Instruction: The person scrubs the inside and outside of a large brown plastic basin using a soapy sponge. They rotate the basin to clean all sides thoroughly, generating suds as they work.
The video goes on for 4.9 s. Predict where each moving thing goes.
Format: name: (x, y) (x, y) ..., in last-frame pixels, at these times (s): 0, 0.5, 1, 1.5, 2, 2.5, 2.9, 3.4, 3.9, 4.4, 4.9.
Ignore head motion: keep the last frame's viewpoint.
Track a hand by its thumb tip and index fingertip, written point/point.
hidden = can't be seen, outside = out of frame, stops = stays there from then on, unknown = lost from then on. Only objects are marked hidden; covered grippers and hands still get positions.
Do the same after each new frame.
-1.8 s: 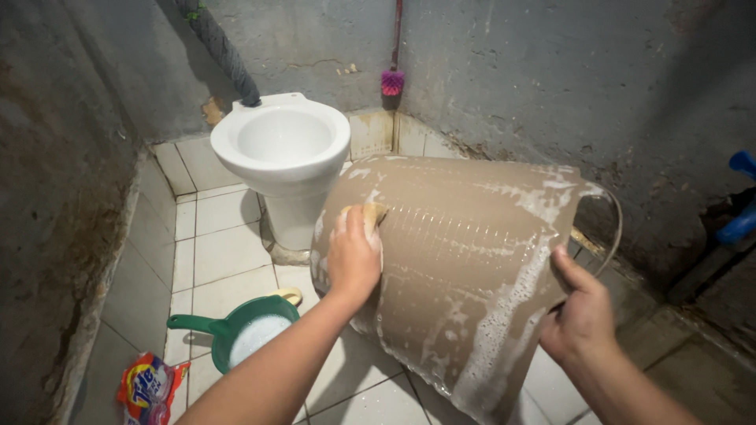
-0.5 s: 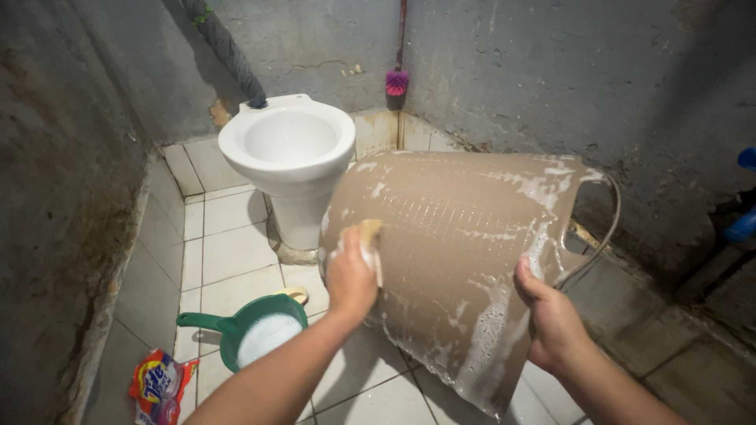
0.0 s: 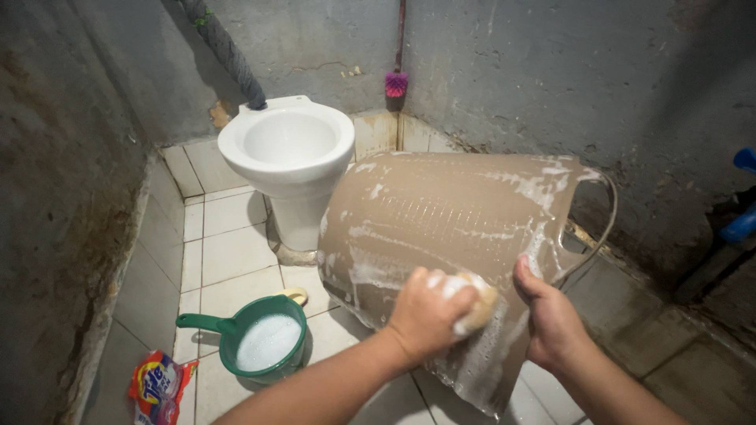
soapy yellow sponge: (470, 302) (375, 251) (439, 284) (356, 265) (440, 277) (355, 248) (373, 248) (488, 259) (412, 239) (445, 273) (363, 256)
left hand: (471, 313)/(470, 299) (386, 249)/(371, 243) (434, 299)/(436, 273) (360, 256)/(335, 256) (447, 299)/(434, 265) (358, 241)/(337, 234) (378, 240)/(357, 231) (501, 276)/(487, 244) (404, 255)/(412, 232) (448, 279)/(447, 270) (367, 254)/(360, 247)
right hand: (524, 259)/(501, 262) (518, 257)/(496, 261) (522, 254)/(493, 257) (521, 254)/(495, 258) (532, 248)/(492, 251) (511, 257)/(493, 272) (470, 356)/(473, 347) (538, 247)/(522, 251) (530, 254)/(527, 252) (528, 252)/(532, 245) (528, 254)/(530, 244)

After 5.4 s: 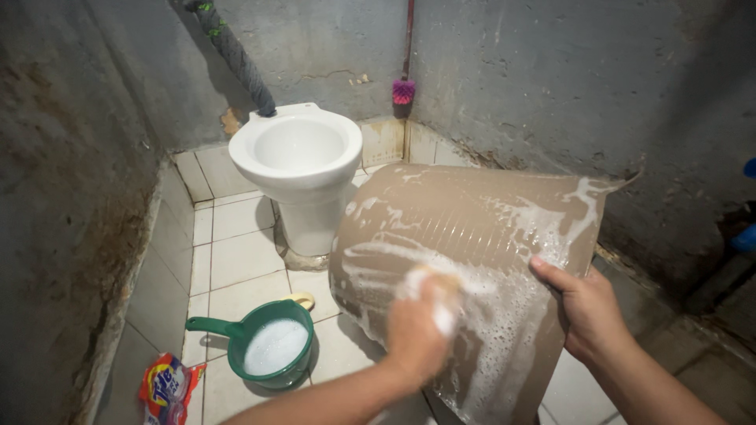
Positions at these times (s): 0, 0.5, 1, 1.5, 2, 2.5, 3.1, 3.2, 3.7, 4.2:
large brown plastic basin: (467, 279) (466, 280) (465, 280) (461, 274) (460, 267) (451, 276) (459, 281) stops
soapy yellow sponge: (438, 290) (388, 263) (393, 266) (443, 271) (490, 296) (436, 229) (489, 253) (481, 242) (477, 265) (384, 257)
left hand: (452, 299)/(443, 281) (389, 272)/(387, 253) (412, 269)/(392, 253) (451, 286)/(442, 252) (483, 320)/(493, 284) (438, 253)/(440, 218) (474, 275)/(493, 242) (467, 265)/(485, 232) (464, 289)/(471, 258) (385, 264)/(380, 247)
right hand: (538, 263)/(542, 255) (537, 263)/(540, 254) (536, 261)/(534, 260) (511, 378)/(487, 355) (509, 358)/(494, 341) (526, 289)/(513, 279) (542, 279)/(528, 283) (520, 307)/(507, 302) (514, 292)/(507, 288) (513, 294)/(504, 290)

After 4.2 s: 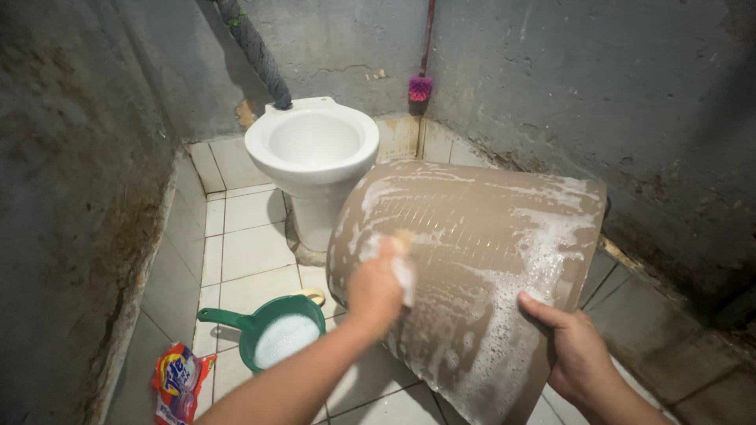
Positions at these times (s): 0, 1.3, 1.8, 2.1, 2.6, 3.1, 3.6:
large brown plastic basin: (470, 280) (464, 279) (463, 281) (464, 279) (461, 281) (456, 266) (450, 276)
soapy yellow sponge: (397, 255) (430, 294) (362, 249) (331, 271) (337, 301) (378, 285) (402, 238)
left hand: (397, 262)/(393, 245) (437, 307)/(427, 279) (365, 244)/(351, 239) (331, 264)/(318, 270) (334, 284)/(322, 296) (385, 280)/(360, 274) (421, 240)/(402, 218)
right hand: (528, 298)/(518, 294) (524, 291)/(511, 289) (527, 284)/(514, 285) (526, 284)/(510, 285) (525, 284)/(509, 286) (480, 381)/(480, 363) (503, 305)/(492, 297)

